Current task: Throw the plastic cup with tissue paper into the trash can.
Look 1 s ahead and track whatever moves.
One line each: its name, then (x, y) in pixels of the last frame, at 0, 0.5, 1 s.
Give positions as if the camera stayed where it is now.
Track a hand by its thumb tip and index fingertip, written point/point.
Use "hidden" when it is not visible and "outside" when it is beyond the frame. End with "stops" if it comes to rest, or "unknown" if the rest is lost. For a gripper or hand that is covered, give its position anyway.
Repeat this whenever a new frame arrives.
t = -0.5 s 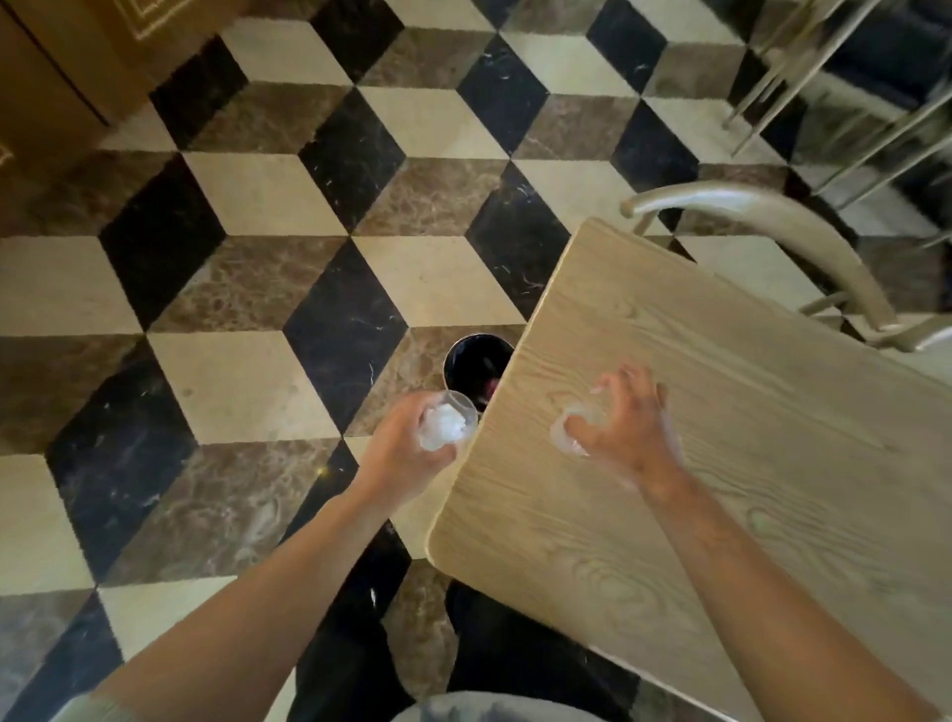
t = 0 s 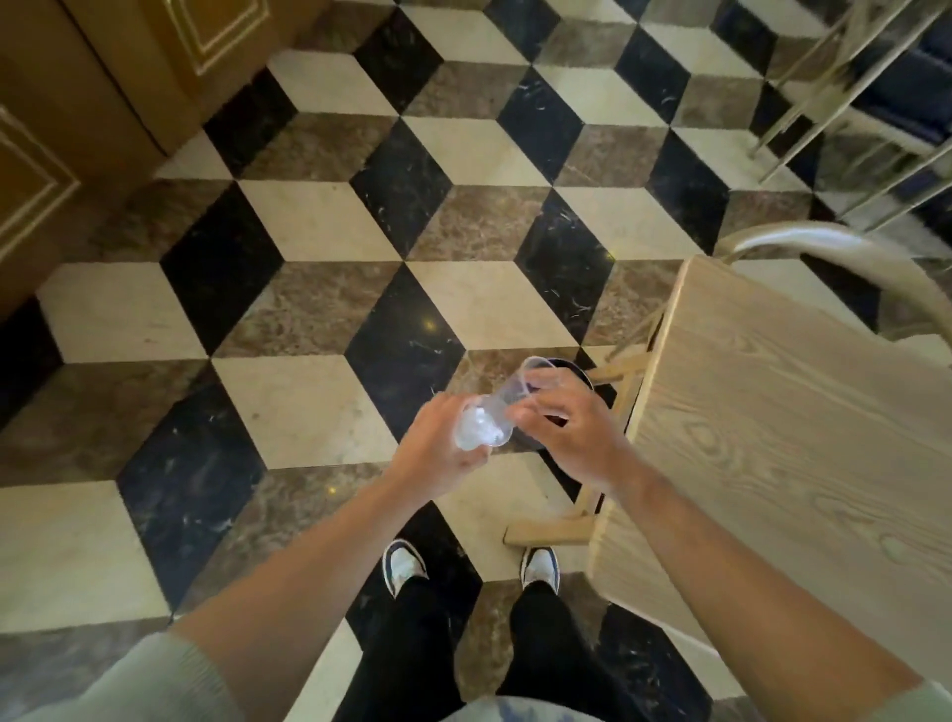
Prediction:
clear plastic cup with tissue paper: (482, 424) (427, 400) (531, 314)
empty clear plastic cup: (524, 386) (441, 380) (558, 303)
left hand: (490, 450)/(480, 402) (430, 419)/(440, 364) (537, 332)/(538, 279)
right hand: (511, 419)/(501, 422) (443, 417)/(416, 404) (541, 320)/(545, 321)

